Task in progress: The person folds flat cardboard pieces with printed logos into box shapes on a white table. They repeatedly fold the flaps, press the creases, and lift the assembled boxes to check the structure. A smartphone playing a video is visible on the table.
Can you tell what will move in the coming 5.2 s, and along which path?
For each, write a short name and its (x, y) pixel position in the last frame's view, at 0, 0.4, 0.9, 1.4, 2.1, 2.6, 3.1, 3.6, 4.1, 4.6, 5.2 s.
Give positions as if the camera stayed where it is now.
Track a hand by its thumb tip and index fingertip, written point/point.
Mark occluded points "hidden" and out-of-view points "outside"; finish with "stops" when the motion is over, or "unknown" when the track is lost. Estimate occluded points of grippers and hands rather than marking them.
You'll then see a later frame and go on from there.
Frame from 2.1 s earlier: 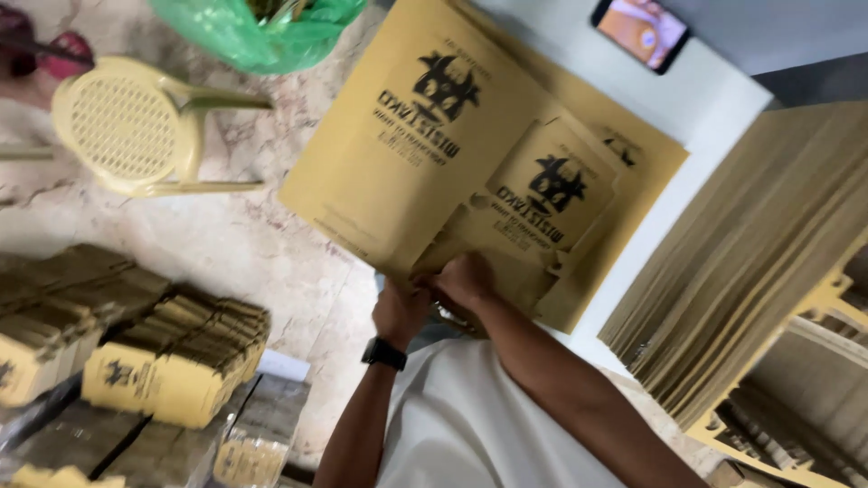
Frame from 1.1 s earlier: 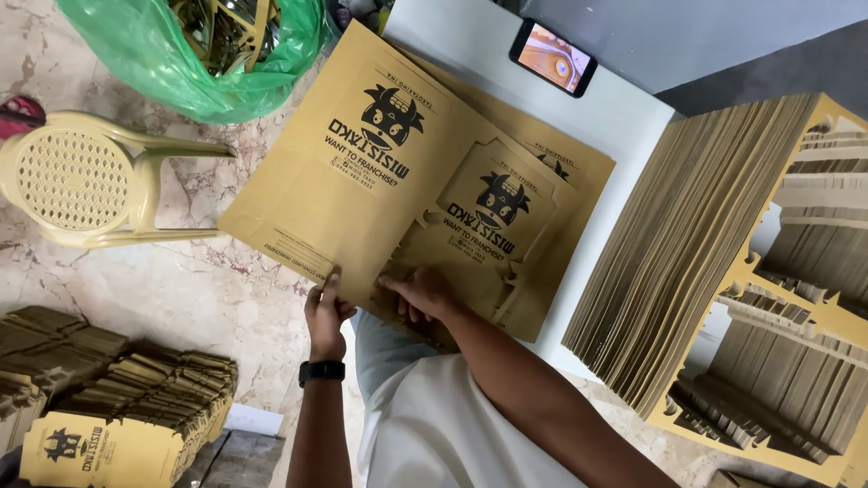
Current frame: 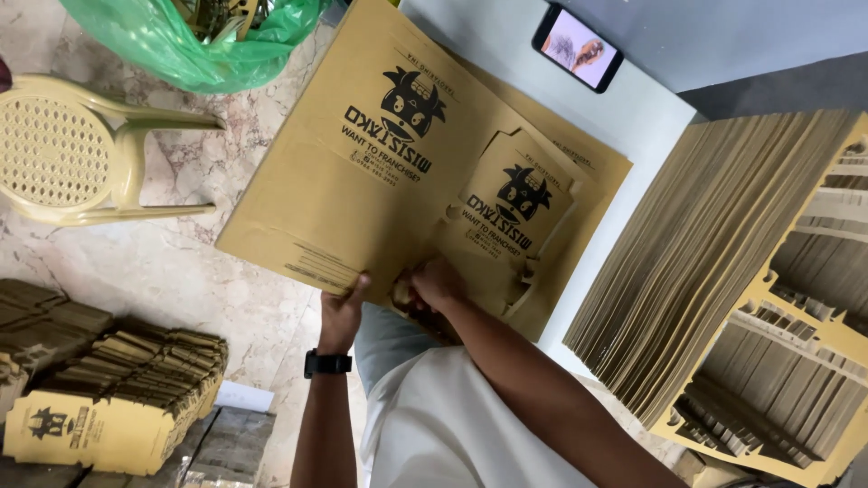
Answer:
brown die-cut cardboard sheet with printed logos: (420, 183) (422, 182) (431, 177) (418, 182) (431, 187) (441, 191) (442, 193) (461, 188) (446, 194) (441, 192) (434, 193)
left hand: (369, 271)/(358, 256) (365, 254)/(360, 275) (386, 286)/(375, 318) (386, 283)/(377, 324) (347, 276)/(333, 298) (468, 304)/(459, 291) (480, 347)/(525, 277) (478, 341)/(523, 273) (500, 324)/(520, 258) (507, 328)/(518, 254) (509, 322)/(525, 252)
right hand: (409, 275)/(414, 295) (393, 285)/(413, 304) (401, 279)/(414, 294) (416, 299)/(423, 288) (411, 288)/(417, 298) (494, 338)/(474, 348) (488, 339)/(457, 346) (486, 336)/(467, 349) (501, 325)/(497, 329) (504, 324)/(502, 330) (500, 316)/(499, 316)

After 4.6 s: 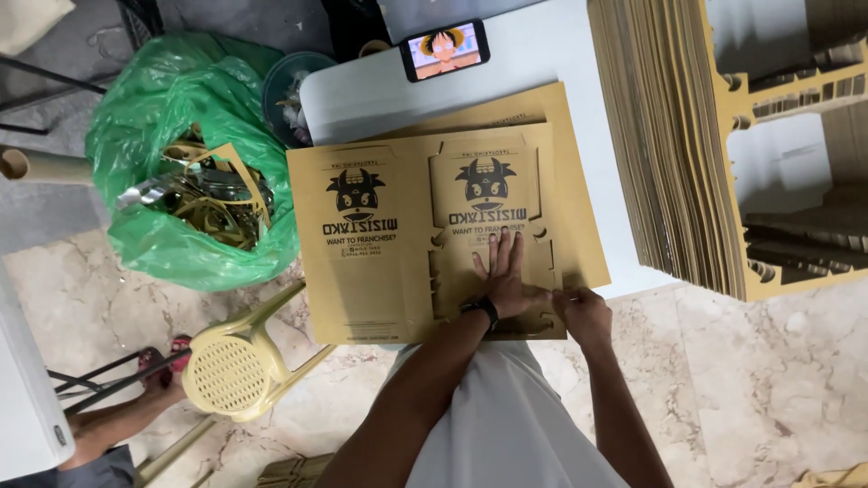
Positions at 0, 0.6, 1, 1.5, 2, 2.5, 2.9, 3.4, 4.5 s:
left hand: (553, 297)/(518, 233) (548, 292)/(518, 230) (547, 289)/(519, 228) (544, 285)/(519, 227) (547, 285)/(517, 226) (542, 288)/(518, 225) (540, 288)/(518, 225) (529, 298)/(519, 229) (522, 342)/(513, 344)
right hand: (555, 293)/(563, 297) (554, 287)/(557, 285) (553, 288)/(557, 290) (548, 283)/(559, 280) (549, 291)/(554, 287) (538, 304)/(553, 311) (540, 305)/(554, 321) (538, 303)/(547, 323) (583, 312)/(561, 328)

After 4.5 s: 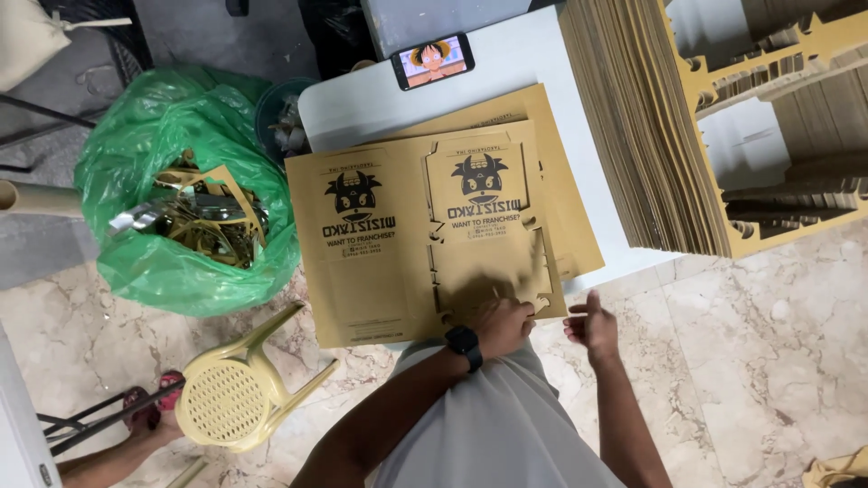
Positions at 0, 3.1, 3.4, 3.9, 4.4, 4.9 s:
brown die-cut cardboard sheet with printed logos: (426, 233) (465, 219) (468, 218) (449, 226) stops
left hand: (530, 322)/(522, 325) (585, 283)/(585, 254) (484, 229)/(475, 220) (436, 237)/(414, 222) stops
right hand: (586, 291)/(565, 311) outside unknown

